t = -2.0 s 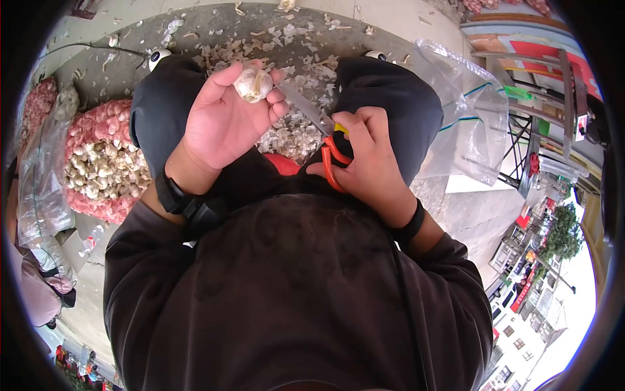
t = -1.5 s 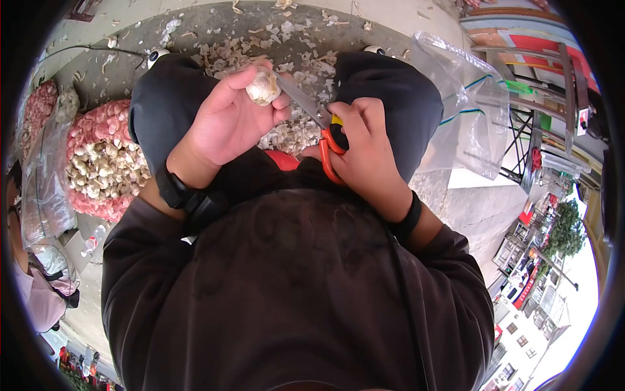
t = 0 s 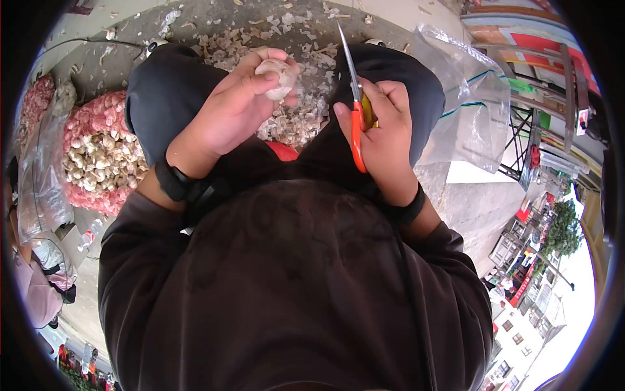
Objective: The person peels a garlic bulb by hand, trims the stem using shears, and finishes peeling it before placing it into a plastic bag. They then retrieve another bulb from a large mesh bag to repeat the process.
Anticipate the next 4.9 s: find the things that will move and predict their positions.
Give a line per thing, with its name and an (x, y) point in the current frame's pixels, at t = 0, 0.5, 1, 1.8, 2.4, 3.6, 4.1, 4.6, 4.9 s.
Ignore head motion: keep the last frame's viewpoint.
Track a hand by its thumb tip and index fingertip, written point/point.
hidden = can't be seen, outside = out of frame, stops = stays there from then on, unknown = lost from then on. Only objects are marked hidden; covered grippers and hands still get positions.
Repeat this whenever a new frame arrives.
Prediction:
white garlic bulb: (275, 79) (270, 74) (270, 89) (284, 85) (288, 98) (303, 100) (302, 74) (305, 97) (307, 107)
shears with orange and yellow handles: (357, 96) (395, 153) (386, 143) stops
left hand: (272, 76)/(286, 56) (284, 85)/(291, 51) (296, 108)/(297, 71) (284, 78)/(306, 72) (295, 97)/(307, 86) (308, 119)/(306, 102) (286, 73)/(295, 84) (295, 75)/(301, 109) (305, 77)/(307, 118)
right hand: (340, 109)/(360, 83) (388, 176)/(406, 152) (369, 168)/(381, 133) (287, 101)/(285, 61) (301, 93)/(287, 77) (312, 80)/(306, 98) (292, 91)/(306, 67) (292, 99)/(298, 86) (315, 86)/(307, 87)

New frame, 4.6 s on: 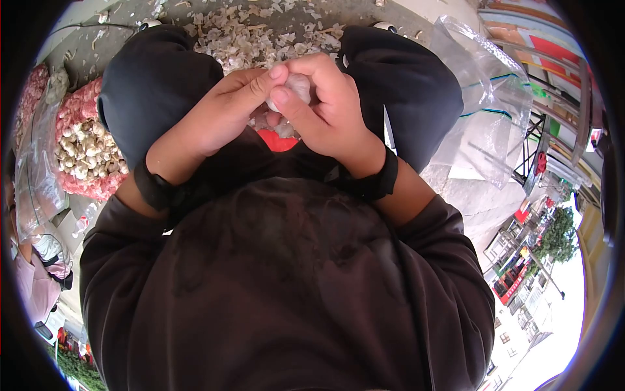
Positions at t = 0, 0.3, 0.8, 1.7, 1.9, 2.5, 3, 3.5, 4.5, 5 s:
white garlic bulb: (291, 92) (294, 104) (297, 80) (265, 72) (268, 79) (270, 93) (269, 108) (266, 107) (273, 73) (267, 81)
left hand: (278, 65)/(287, 105) (292, 67)/(296, 116) (277, 50)/(284, 90) (272, 93)/(273, 46) (269, 98)/(275, 56) (263, 103)/(284, 78) (260, 117)/(287, 97) (260, 124)/(281, 95) (266, 74)/(279, 50) (269, 71)/(275, 68)
right hand: (275, 95)/(283, 78) (304, 79)/(295, 79) (315, 68)/(300, 56) (284, 83)/(292, 60) (284, 85)/(291, 65) (283, 89)/(281, 82) (286, 101)/(281, 100) (286, 104)/(279, 109) (288, 84)/(292, 62) (291, 86)/(299, 82)

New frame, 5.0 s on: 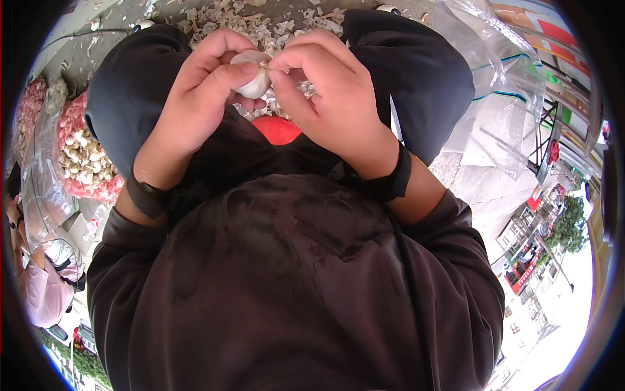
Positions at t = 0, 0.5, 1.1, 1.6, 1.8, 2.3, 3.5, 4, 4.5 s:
white garlic bulb: (250, 74) (258, 72) (260, 72) (240, 68) (249, 51) (237, 77) (265, 78) (256, 73) (259, 54)
left hand: (250, 64)/(258, 60) (258, 73)/(260, 51) (275, 104)/(260, 42) (270, 96)/(246, 42) (258, 65)/(262, 27) (233, 57)/(265, 59) (253, 65)/(276, 61) (237, 39)/(276, 57) (275, 81)/(266, 24)
right hand: (278, 78)/(285, 73) (281, 76)/(289, 63) (284, 84)/(291, 69) (306, 81)/(312, 70) (294, 78)/(294, 66) (245, 110)/(273, 62) (246, 106)/(261, 66) (254, 99)/(253, 67) (262, 71)/(269, 70)

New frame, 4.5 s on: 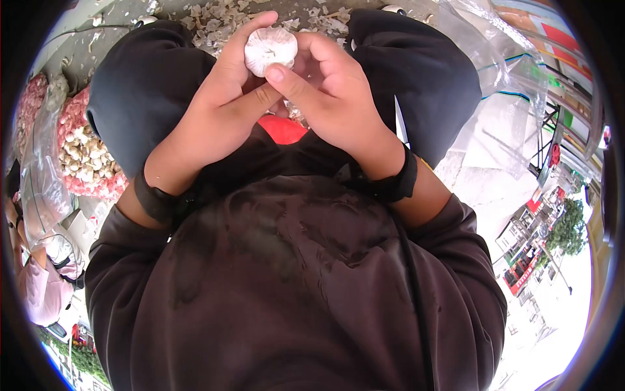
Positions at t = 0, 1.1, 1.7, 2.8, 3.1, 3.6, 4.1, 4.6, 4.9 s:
white garlic bulb: (270, 52) (282, 69) (292, 94) (282, 64) (278, 51) (287, 62) (292, 86) (291, 96) (302, 86)
left hand: (287, 80)/(278, 22) (291, 82)/(301, 65) (296, 103)/(319, 84) (283, 76)/(293, 47) (280, 70)/(279, 38) (276, 61)/(298, 46) (291, 89)/(295, 74) (263, 75)/(263, 75) (266, 75)/(269, 76)
right hand: (274, 69)/(280, 68) (312, 49)/(305, 22) (312, 69)/(282, 62) (311, 50)/(300, 51) (298, 62)/(302, 49) (302, 74)/(300, 54) (282, 115)/(297, 49) (264, 136)/(307, 61) (264, 132)/(307, 53)

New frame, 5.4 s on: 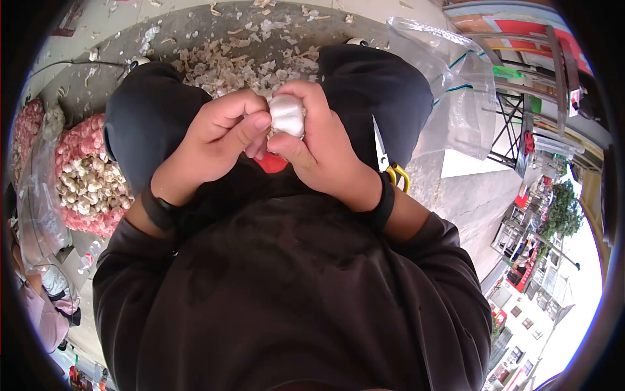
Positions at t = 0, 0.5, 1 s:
white garlic bulb: (286, 115) (318, 103) (292, 126)
left hand: (266, 119)/(262, 132) (276, 123)/(276, 116) (278, 138)/(271, 141)
right hand: (266, 144)/(281, 96) (312, 124)/(307, 86) (272, 157)/(292, 99)

